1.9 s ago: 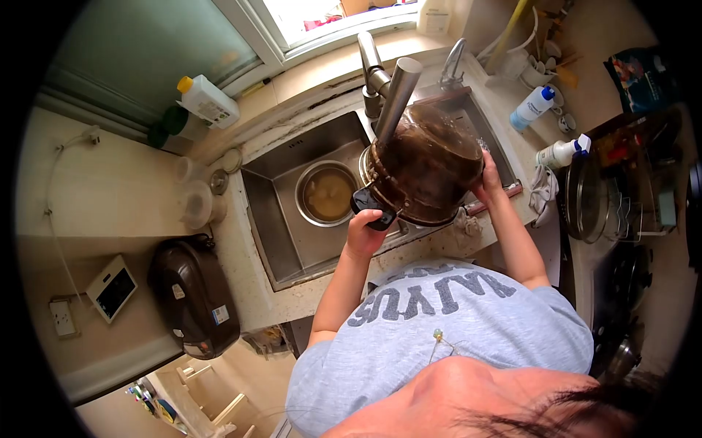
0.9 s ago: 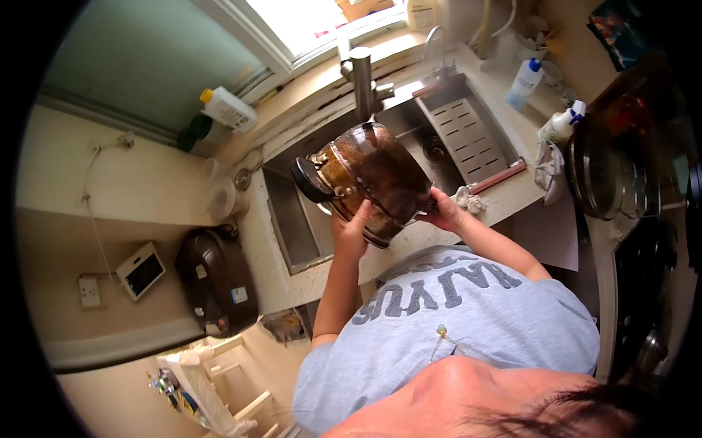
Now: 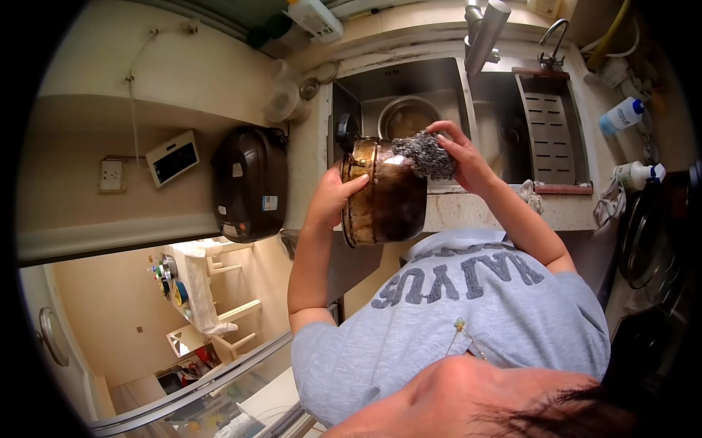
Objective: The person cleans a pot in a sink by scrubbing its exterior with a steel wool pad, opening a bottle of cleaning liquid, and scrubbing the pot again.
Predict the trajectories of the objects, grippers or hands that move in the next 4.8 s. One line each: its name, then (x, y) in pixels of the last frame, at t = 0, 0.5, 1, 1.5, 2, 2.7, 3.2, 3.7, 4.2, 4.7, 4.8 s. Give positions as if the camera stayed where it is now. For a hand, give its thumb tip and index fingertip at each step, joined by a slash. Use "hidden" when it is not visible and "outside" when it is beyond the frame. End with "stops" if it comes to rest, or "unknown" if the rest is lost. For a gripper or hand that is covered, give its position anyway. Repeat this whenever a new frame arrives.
scorched steel pot with black handles: (384, 191) (402, 187) (398, 182) (396, 184) (393, 188) (392, 184) (386, 184) (387, 180) stops
steel wool pad: (428, 154) (427, 156) (422, 155) (393, 147) hidden hidden hidden (383, 151) hidden hidden hidden
left hand: (368, 177)/(368, 162) (385, 169)/(389, 155) (363, 178)/(364, 195) (345, 188)/(365, 188) (344, 188)/(366, 196) (348, 189)/(365, 196) (344, 188)/(364, 195) (351, 182)/(364, 194) (342, 184)/(362, 193) (345, 174)/(360, 187) (352, 175)/(361, 186)
right hand: (439, 138)/(429, 128) (423, 158)/(426, 144) (420, 156)/(424, 146) (385, 148)/(390, 144) (374, 171)/(377, 167) (373, 193)/(374, 190) (377, 183)/(377, 181) (378, 157)/(381, 154) (374, 205)/(375, 203) (378, 177)/(380, 174) (378, 174)/(381, 170)

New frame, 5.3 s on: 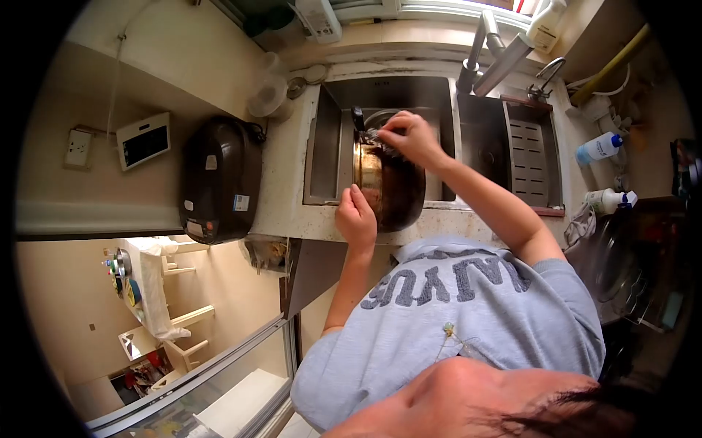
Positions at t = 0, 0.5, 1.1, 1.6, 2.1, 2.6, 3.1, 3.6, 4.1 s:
steel wool pad: (381, 137) (374, 175) (377, 155) (378, 183) (377, 162) (377, 162) (378, 184) (371, 168) (367, 161)
left hand: (354, 185)/(359, 200) (351, 188)/(363, 200) (357, 191)/(367, 203) (361, 191)/(368, 203) (363, 193)/(369, 204) (363, 196)/(369, 209) (362, 195)/(368, 209) (356, 208)/(361, 223) (351, 200)/(358, 211)
right hand: (379, 135)/(384, 131) (369, 177)/(372, 175) (371, 154)/(370, 148) (371, 177)/(371, 175) (372, 159)/(370, 156) (374, 161)/(370, 161) (373, 173)/(372, 172) (362, 166)/(362, 162) (358, 159)/(358, 157)

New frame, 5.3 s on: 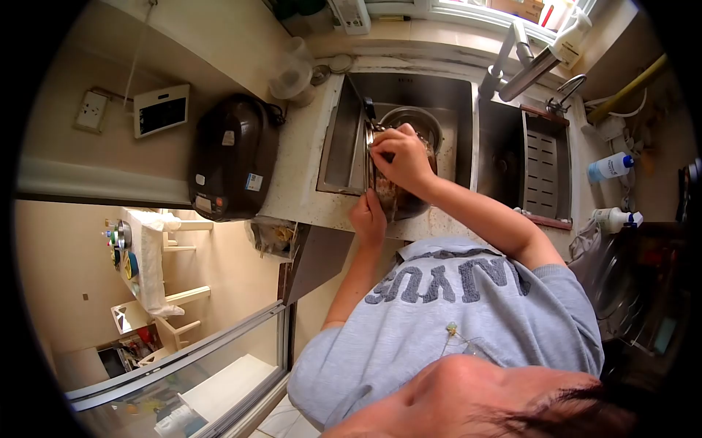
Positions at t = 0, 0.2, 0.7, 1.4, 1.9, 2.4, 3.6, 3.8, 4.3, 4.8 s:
scorched steel pot with black handles: (399, 175) (401, 172) (399, 172) (400, 167) (406, 138) (416, 135) (406, 127) (418, 124) stops
steel wool pad: (385, 155) (388, 172) (384, 134) (483, 158) (475, 169) (460, 162) (419, 114) (417, 115) (478, 158) (555, 239)
left hand: (369, 191)/(374, 206) (370, 191)/(377, 203) (372, 191)/(376, 208) (366, 167)/(367, 187) (381, 109)/(383, 130) (411, 107)/(401, 120) (363, 76)/(352, 64) (357, 20)/(332, 3) outside (362, 5)/outside
right hand: (379, 155)/(377, 155) (380, 168)/(377, 169) (376, 134)/(379, 131) (486, 142)/(480, 148) (477, 150)/(471, 157) (466, 148)/(458, 155) (415, 113)/(427, 102) (407, 128)/(427, 103) (471, 164)/(488, 159) (548, 234)/(560, 242)

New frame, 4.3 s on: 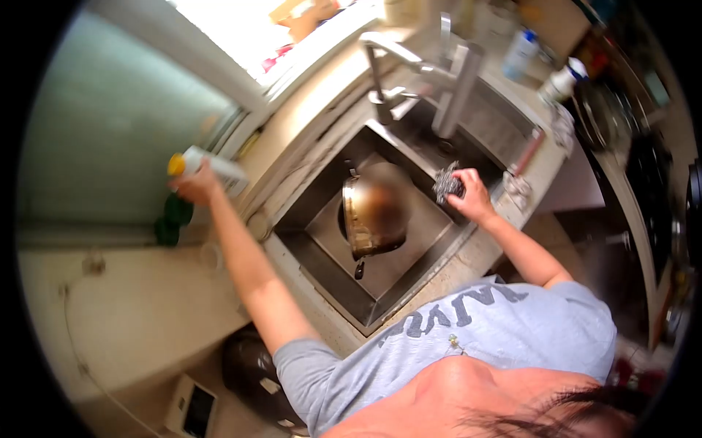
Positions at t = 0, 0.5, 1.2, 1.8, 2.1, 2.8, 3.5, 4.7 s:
steel wool pad: (448, 185) (543, 154) (544, 160) (544, 160) (544, 160) (544, 160) (544, 160) hidden
white cleaner bottle: (212, 172) (233, 199) (440, 251) (450, 251) (447, 250) (447, 254) (418, 191) (402, 181)
yellow bottle cap: (175, 165) (174, 198) (448, 291) (451, 290) (438, 287) (434, 308) (395, 298) (385, 296)
left hand: (204, 158)/(168, 185) (229, 198)/(162, 209) (462, 296)/(393, 278) (442, 268)/(434, 261) (429, 273)/(411, 263) (446, 291)/(423, 279) (408, 284)/(391, 276) (401, 281)/(386, 275)
right hand: (449, 196)/(455, 176) (536, 159)/(547, 151) (470, 280)/(480, 221) (486, 274)/(485, 239) (484, 268)/(482, 236) (479, 267)/(467, 244) (454, 213)/(425, 179) (433, 195)/(398, 175)

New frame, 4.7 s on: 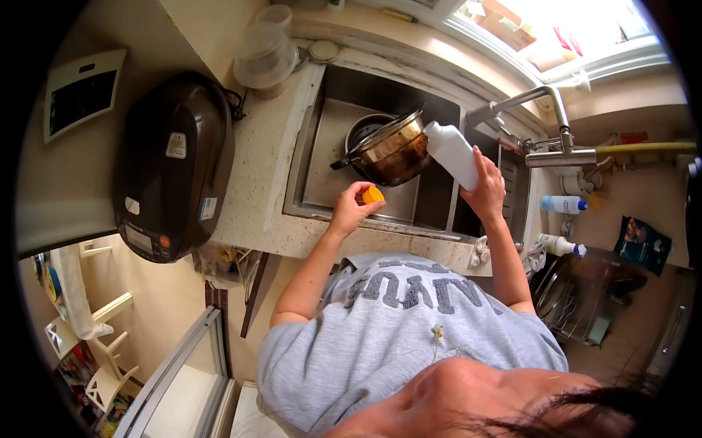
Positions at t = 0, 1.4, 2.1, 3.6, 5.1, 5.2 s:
white cleaner bottle: (454, 155) (453, 155) (453, 154) (452, 154) (458, 196) (457, 197)
yellow bottle cap: (373, 196) (369, 195) (369, 195) (369, 194) (516, 194) (497, 189)
left hand: (384, 203)/(375, 188) (382, 202)/(373, 187) (382, 202)/(374, 188) (384, 202)/(374, 187) (458, 175)/(463, 153) (443, 178)/(449, 153)
right hand: (468, 184)/(478, 148) (469, 184)/(476, 147) (470, 184)/(476, 146) (471, 183)/(476, 145) (451, 227)/(475, 188) (450, 227)/(475, 188)

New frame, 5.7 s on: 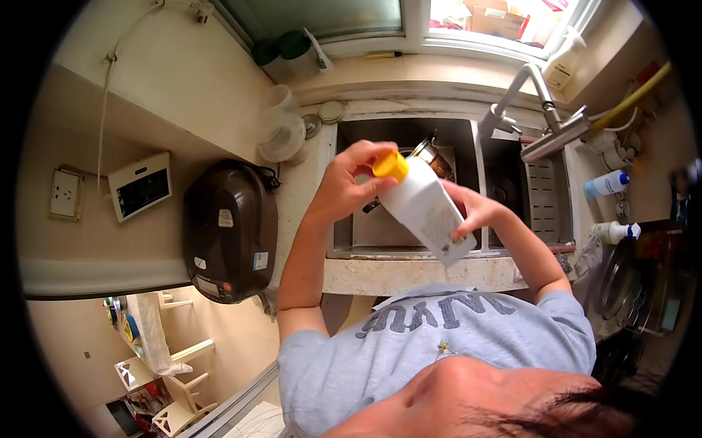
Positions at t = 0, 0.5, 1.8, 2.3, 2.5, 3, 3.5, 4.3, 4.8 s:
scorched steel pot with black handles: (430, 164) (430, 164) (430, 164) (427, 177) (422, 173) (419, 172) (426, 176) (419, 179) (419, 179)
white cleaner bottle: (428, 210) (348, 44) stops
yellow bottle cap: (389, 166) (339, 15) (335, 15) (335, 15) (335, 15) (335, 15) (335, 15) (335, 15) hidden
left hand: (392, 184)/(390, 146) (357, 234)/(350, 217) (415, 221)/(413, 210) (395, 180)/(389, 177) (396, 179)/(394, 184) (398, 178)/(400, 181) (404, 173)/(400, 184) (416, 182)/(415, 196) (416, 182)/(414, 196)
right hand: (452, 235)/(420, 173) (348, 67)/(367, 41) (555, 261)/(562, 254) (442, 200)/(443, 188) (425, 183)/(426, 171) (416, 170)/(419, 160) (416, 159)/(417, 160) (421, 172)/(422, 171) (430, 154)/(431, 155)

